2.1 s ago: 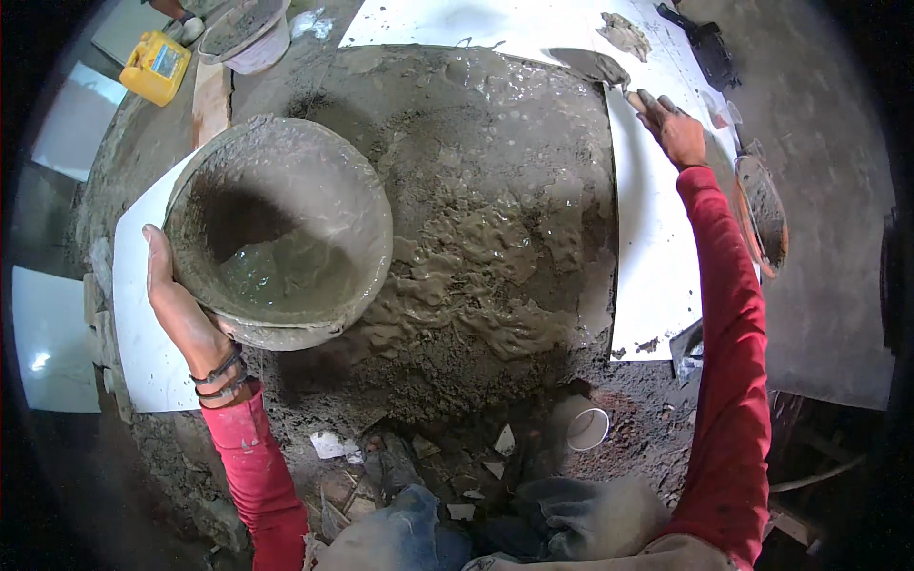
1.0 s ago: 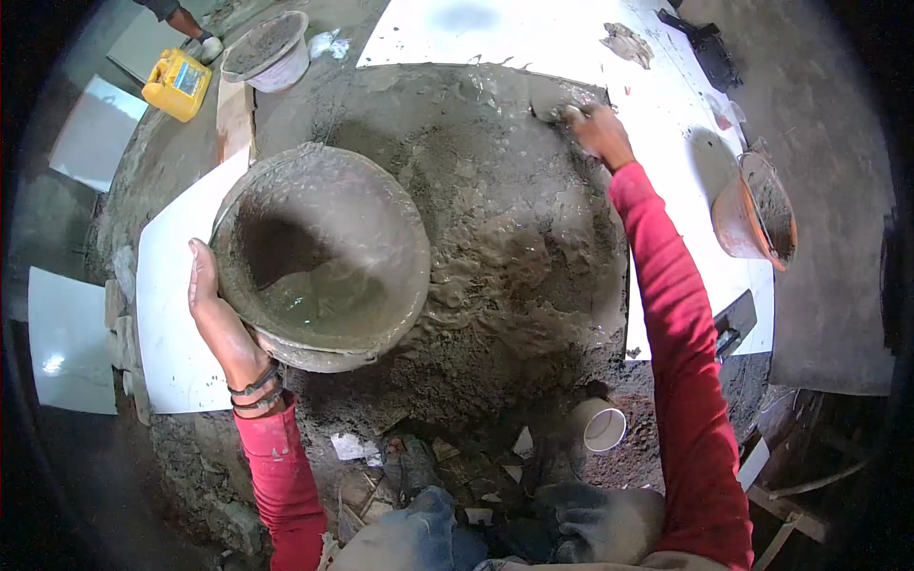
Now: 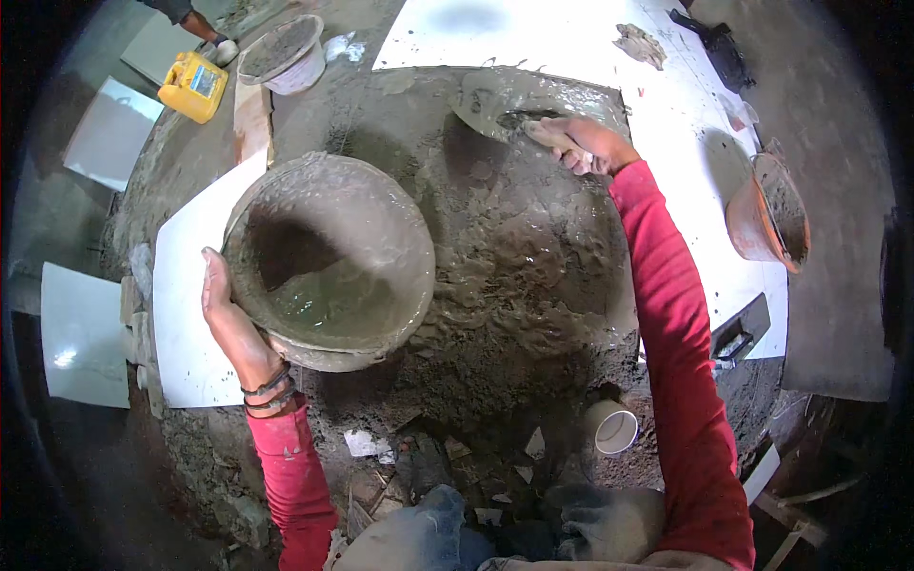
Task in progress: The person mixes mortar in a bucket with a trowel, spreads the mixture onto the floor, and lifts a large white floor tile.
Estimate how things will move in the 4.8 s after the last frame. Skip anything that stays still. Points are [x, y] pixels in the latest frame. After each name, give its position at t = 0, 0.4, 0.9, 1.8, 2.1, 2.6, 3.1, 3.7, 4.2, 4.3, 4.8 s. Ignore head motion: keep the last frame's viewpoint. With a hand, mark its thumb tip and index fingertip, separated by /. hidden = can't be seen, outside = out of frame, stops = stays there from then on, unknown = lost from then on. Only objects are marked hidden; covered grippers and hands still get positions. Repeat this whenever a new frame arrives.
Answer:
mortar-coated orange bucket: [330, 261] [343, 255] [355, 194] [343, 129] [349, 127] [490, 60] [654, 90] [562, 72] [536, 74] [503, 68] [468, 104]
wooden-handled mortar trowel: [507, 117] [616, 127] [502, 160] [437, 67] [454, 70] [543, 84] [546, 133] [587, 102] [536, 165] [564, 166] [529, 123]
left hand: [205, 255]/[235, 233] [210, 246]/[243, 223] [286, 136]/[292, 169] [351, 5]/outside outside [484, 42]/[471, 36] [634, 72]/[621, 66] [546, 63]/[526, 64] [504, 9]/[498, 6] [459, 10]/[446, 16] [385, 38]/[369, 82]
right hand: [553, 123]/[539, 134] [632, 151]/[626, 145] [584, 198]/[571, 164] [447, 67]/[456, 55] [475, 87]/[468, 63] [571, 116]/[566, 84] [539, 181]/[548, 142] [600, 159]/[610, 144] [580, 240]/[579, 224] [595, 244]/[598, 225] [555, 186]/[553, 166]

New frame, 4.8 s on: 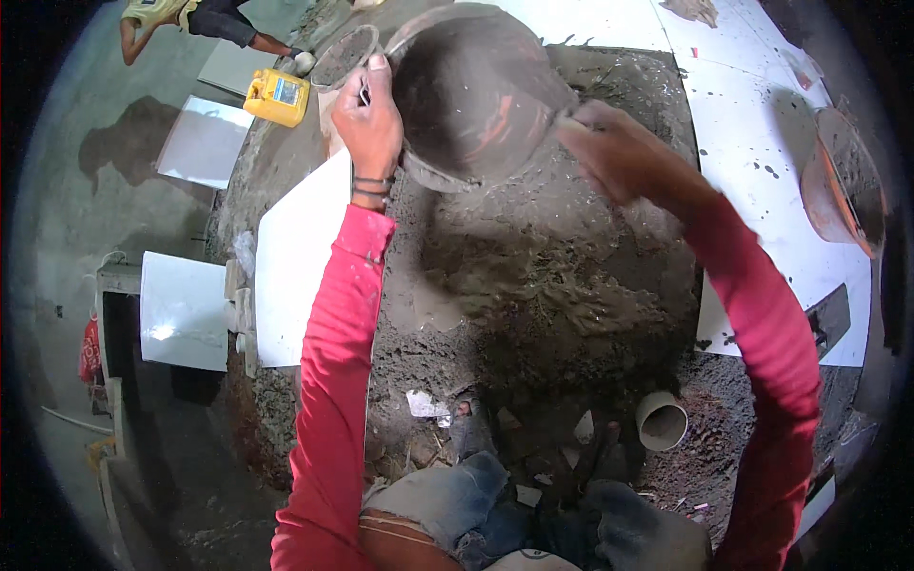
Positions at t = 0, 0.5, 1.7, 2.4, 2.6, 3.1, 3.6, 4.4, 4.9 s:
mortar-coated orange bucket: [468, 97] [473, 102] [512, 91] [529, 65] [558, 39] [592, 51] [484, 61] [490, 90] [544, 34]
wooden-handled mortar trowel: [531, 103] [483, 144] [542, 121] [573, 76] [592, 56] [569, 89] [581, 166] [518, 107] [550, 65]
left hand: [378, 61]/[380, 96] [389, 55]/[386, 91] [442, 58]/[433, 85] [475, 42]/[463, 62] [507, 16]/[493, 28] outside [408, 24]/[409, 33] [418, 53]/[411, 89] [484, 10]/[474, 21]
right hand: [567, 160]/[565, 140] [543, 174]/[525, 152] [576, 173]/[565, 143] [594, 111]/[603, 90] [598, 97]/[597, 70] [604, 150]/[596, 107] [619, 214]/[634, 196] [575, 146]/[568, 127] [571, 124]/[563, 92]

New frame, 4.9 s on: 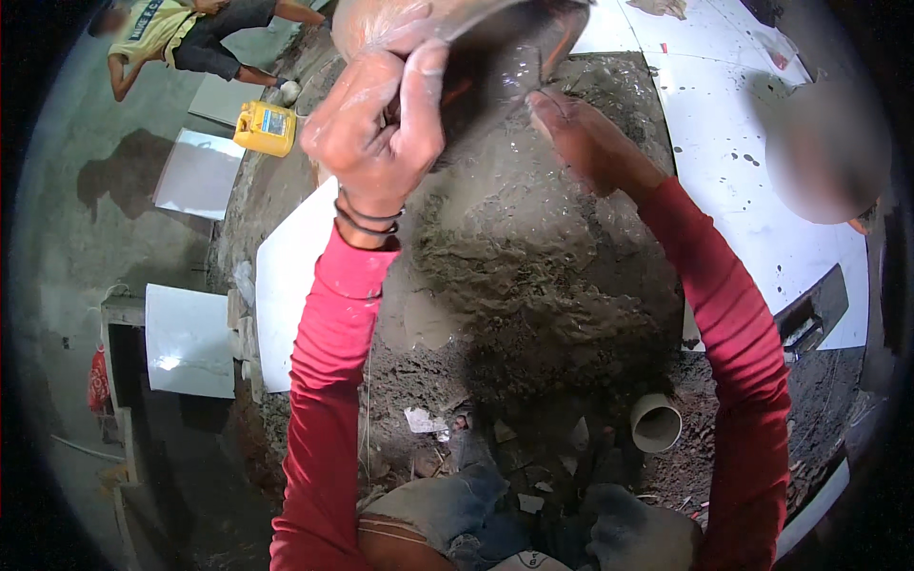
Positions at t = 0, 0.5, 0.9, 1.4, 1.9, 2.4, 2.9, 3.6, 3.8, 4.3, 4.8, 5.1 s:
mortar-coated orange bucket: [486, 57] [487, 73] [449, 92] [474, 80] [289, 122] [237, 166] [265, 138] [254, 126] [259, 107] [276, 86] [245, 72] [216, 56]
wooden-handled mortar trowel: [517, 79] [480, 123] [525, 94] [505, 168] [517, 168] [459, 139] [491, 113] [475, 146] [524, 117] [623, 90] [625, 86] [642, 86]
left hand: [424, 43]/[417, 55] [403, 32]/[402, 24] [401, 68]/[393, 87] [372, 45]/[374, 47] [186, 154]/[210, 153] [179, 180]/[194, 171] [215, 137]/[224, 122] [199, 114]/[214, 100] [219, 108]/[226, 104] [252, 109]/[246, 105] [210, 89]/[225, 87] [252, 132]/[268, 118]
right hand: [543, 136]/[532, 103] [524, 183]/[525, 176] [562, 138]/[571, 138] [557, 202]/[559, 195] [532, 212]/[539, 207] [473, 164]/[484, 166] [513, 148]/[519, 145] [487, 155]/[503, 149] [537, 127]/[553, 123] [622, 113]/[621, 124] [634, 104]/[647, 110] [645, 105]/[652, 107]

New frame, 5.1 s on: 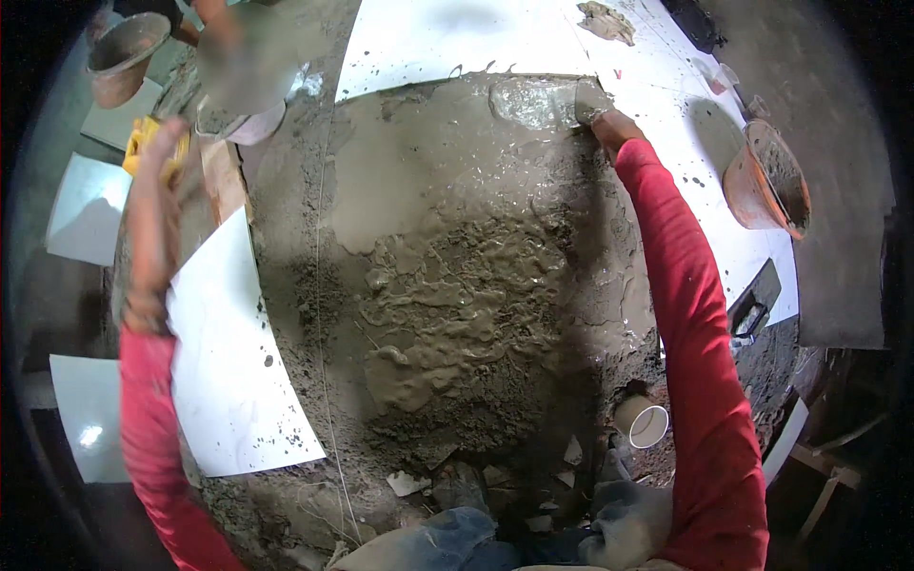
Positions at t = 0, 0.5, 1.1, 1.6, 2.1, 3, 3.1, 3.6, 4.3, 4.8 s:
wooden-handled mortar trowel: [587, 107] [529, 115] [499, 106] [413, 118] [490, 105] [611, 140] [602, 129] [543, 111] [371, 167] [372, 226]
left hand: [156, 150]/[175, 130] outside/[455, 556] [551, 374]/[547, 334] [588, 291]/[569, 241] [576, 245]/[560, 207] [625, 267]/[614, 232] [619, 266]/[609, 231] [616, 266]/[605, 231] [599, 265]/[575, 221] [596, 241]/[571, 202]
right hand: [590, 126]/[594, 128] [557, 116]/[560, 120] [499, 149]/[502, 150] [400, 159]/[406, 160] [493, 129]/[503, 136] [610, 181]/[610, 192] [596, 165]/[597, 176] [547, 130]/[545, 144] [402, 159]/[412, 168] [412, 227]/[418, 232]

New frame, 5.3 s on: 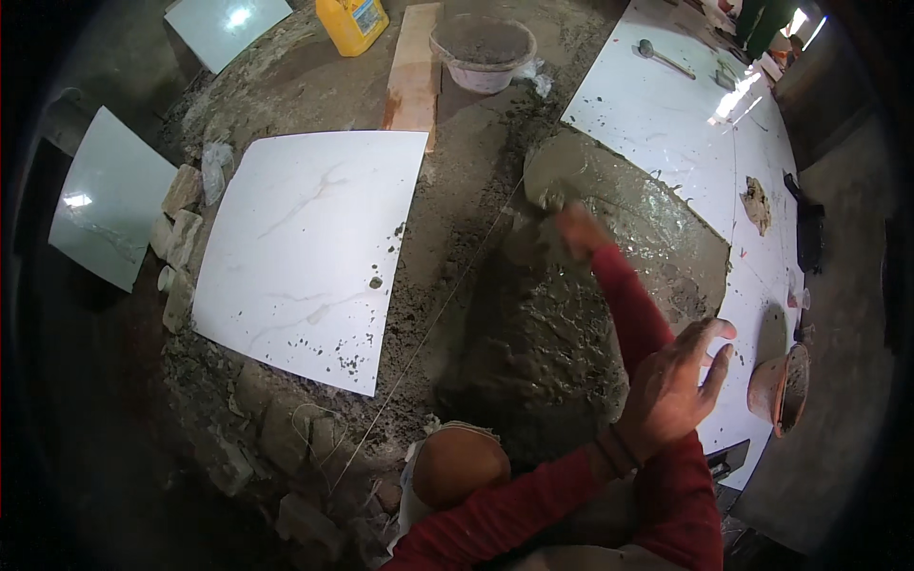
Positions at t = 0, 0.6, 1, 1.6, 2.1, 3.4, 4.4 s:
wooden-handled mortar trowel: [551, 186] [624, 210] [699, 320] [713, 291] [664, 354] [665, 368] [635, 338]
left hand: [730, 355]/[729, 330] [720, 339]/[722, 326] [694, 307]/[693, 291] [678, 303]/[674, 286] [668, 297]/[661, 280] [667, 304]/[663, 287] [694, 517]/[702, 490]
right hand: [569, 202]/[566, 209] [643, 248]/[644, 251] [679, 347]/[682, 350] [712, 316]/[704, 319] [666, 379]/[671, 371] [656, 403]/[657, 398] [639, 378]/[641, 383]

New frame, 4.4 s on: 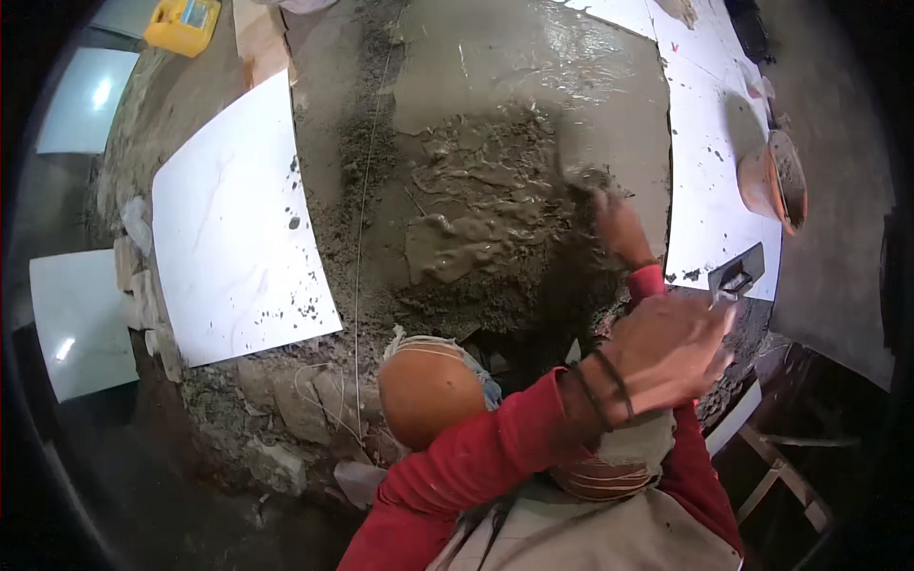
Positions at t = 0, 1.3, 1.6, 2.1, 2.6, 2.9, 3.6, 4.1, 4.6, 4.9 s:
wooden-handled mortar trowel: [583, 160] [501, 238] [524, 227] [476, 213] [469, 132] [410, 245] [473, 149] [573, 120] [585, 71] [444, 125]
left hand: [721, 348]/[719, 310] [712, 363]/[712, 335] [722, 340]/[724, 310] [728, 349]/[724, 331] [723, 329]/[718, 309] [726, 314]/[722, 296] [722, 334]/[724, 300] [736, 330]/[735, 298] [723, 314]/[724, 279] [729, 284]/[725, 257]
right hand: [607, 200]/[613, 205] [529, 273]/[539, 272] [556, 267]/[572, 260] [508, 253]/[520, 250] [505, 168]/[505, 149] [457, 263]/[467, 251] [511, 177]/[514, 171] [601, 166]/[604, 158] [575, 103]/[580, 98] [468, 153]/[475, 146]

